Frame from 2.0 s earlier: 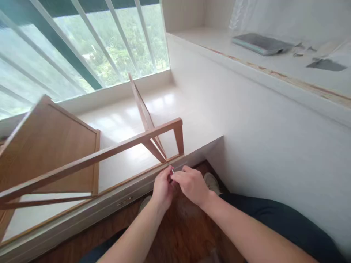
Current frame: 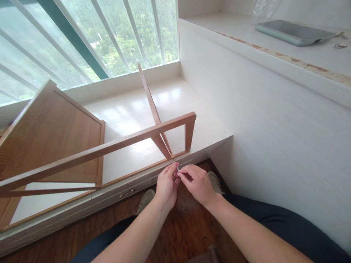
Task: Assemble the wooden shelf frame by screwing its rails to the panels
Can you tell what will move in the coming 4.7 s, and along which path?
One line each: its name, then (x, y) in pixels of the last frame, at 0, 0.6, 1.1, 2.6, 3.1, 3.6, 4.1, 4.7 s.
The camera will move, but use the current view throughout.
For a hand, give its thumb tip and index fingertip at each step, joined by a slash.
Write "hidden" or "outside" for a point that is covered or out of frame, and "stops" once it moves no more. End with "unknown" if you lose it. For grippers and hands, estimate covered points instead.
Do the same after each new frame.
small metal hex key: (177, 169) (177, 169) (179, 168) (179, 164) (179, 162) (179, 161) (179, 161) (175, 164)
right hand: (181, 173)/(179, 176) (181, 170)/(179, 173) (178, 173)/(179, 174) (180, 168)/(179, 173) (181, 165)/(180, 172) (182, 166)/(180, 172) (182, 169)/(180, 174) (179, 172)/(180, 178)

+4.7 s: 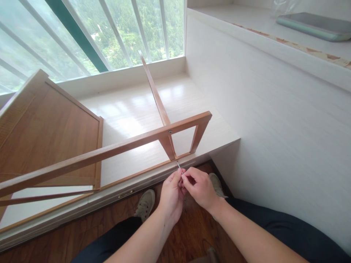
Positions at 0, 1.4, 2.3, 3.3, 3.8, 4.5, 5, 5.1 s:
left hand: (183, 169)/(185, 173) (182, 165)/(183, 172) (184, 163)/(185, 168) (182, 159)/(183, 173) (183, 163)/(182, 168) stops
right hand: (184, 176)/(184, 183) (180, 172)/(179, 179) (182, 166)/(181, 176) (185, 165)/(183, 176) (183, 172)/(182, 177) (183, 173)/(183, 174) stops

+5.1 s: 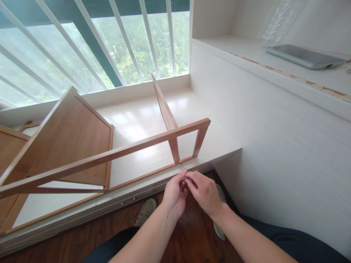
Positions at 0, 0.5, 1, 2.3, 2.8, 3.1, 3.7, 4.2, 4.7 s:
small metal hex key: (184, 171) (184, 170) (185, 170) (202, 243) outside outside outside (193, 227) (189, 197)
left hand: (188, 170)/(184, 176) (184, 169)/(185, 174) (185, 170)/(187, 175) (182, 179)/(177, 176) (176, 191)/(174, 180) (182, 213)/(184, 200) outside (189, 211)/(191, 201) (191, 191)/(192, 191)
right hand: (188, 179)/(185, 178) (186, 175)/(186, 178) (185, 175)/(187, 179) (214, 249)/(218, 262) outside outside outside (198, 247)/(199, 253) (189, 203)/(191, 210)

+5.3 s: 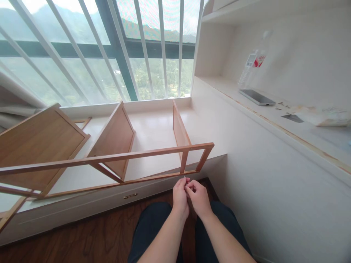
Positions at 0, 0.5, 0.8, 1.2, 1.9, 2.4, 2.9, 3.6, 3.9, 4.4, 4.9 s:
small metal hex key: (185, 182) (185, 181) (186, 180) (186, 180) (186, 179) (186, 179) (186, 176) (185, 177) (185, 177) (185, 174) (186, 174)
left hand: (187, 177)/(188, 181) (187, 177)/(188, 180) (188, 177)/(189, 179) (187, 175)/(188, 178) (187, 174)/(189, 178) (187, 174)/(189, 178) (187, 174)/(190, 176) (186, 173)/(184, 177) (186, 173)/(184, 177) (185, 171)/(187, 173) (185, 170)/(188, 172)
right hand: (186, 186)/(187, 192) (186, 186)/(187, 192) (186, 186)/(187, 191) (185, 183)/(187, 188) (185, 182)/(187, 188) (184, 182)/(186, 188) (185, 179)/(186, 185) (185, 183)/(185, 182) (184, 183)/(185, 184) (184, 178)/(183, 181) (184, 178)/(185, 181)

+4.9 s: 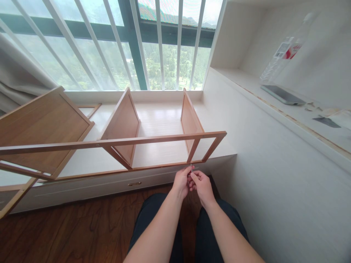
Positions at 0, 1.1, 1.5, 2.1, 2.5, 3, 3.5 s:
small metal hex key: (191, 169) (192, 171) (192, 170) (192, 170) (192, 172) (187, 182) (214, 180)
left hand: (191, 166)/(193, 168) (192, 167)/(193, 168) (191, 167)/(193, 167) (191, 165)/(193, 167) (193, 167)/(193, 169) (191, 168)/(189, 173) (198, 150)/(191, 142)
right hand: (190, 173)/(190, 176) (191, 175)/(189, 177) (191, 174)/(191, 174) (193, 174)/(191, 175) (193, 176)/(191, 179) (190, 185)/(190, 190) (222, 182)/(217, 186)

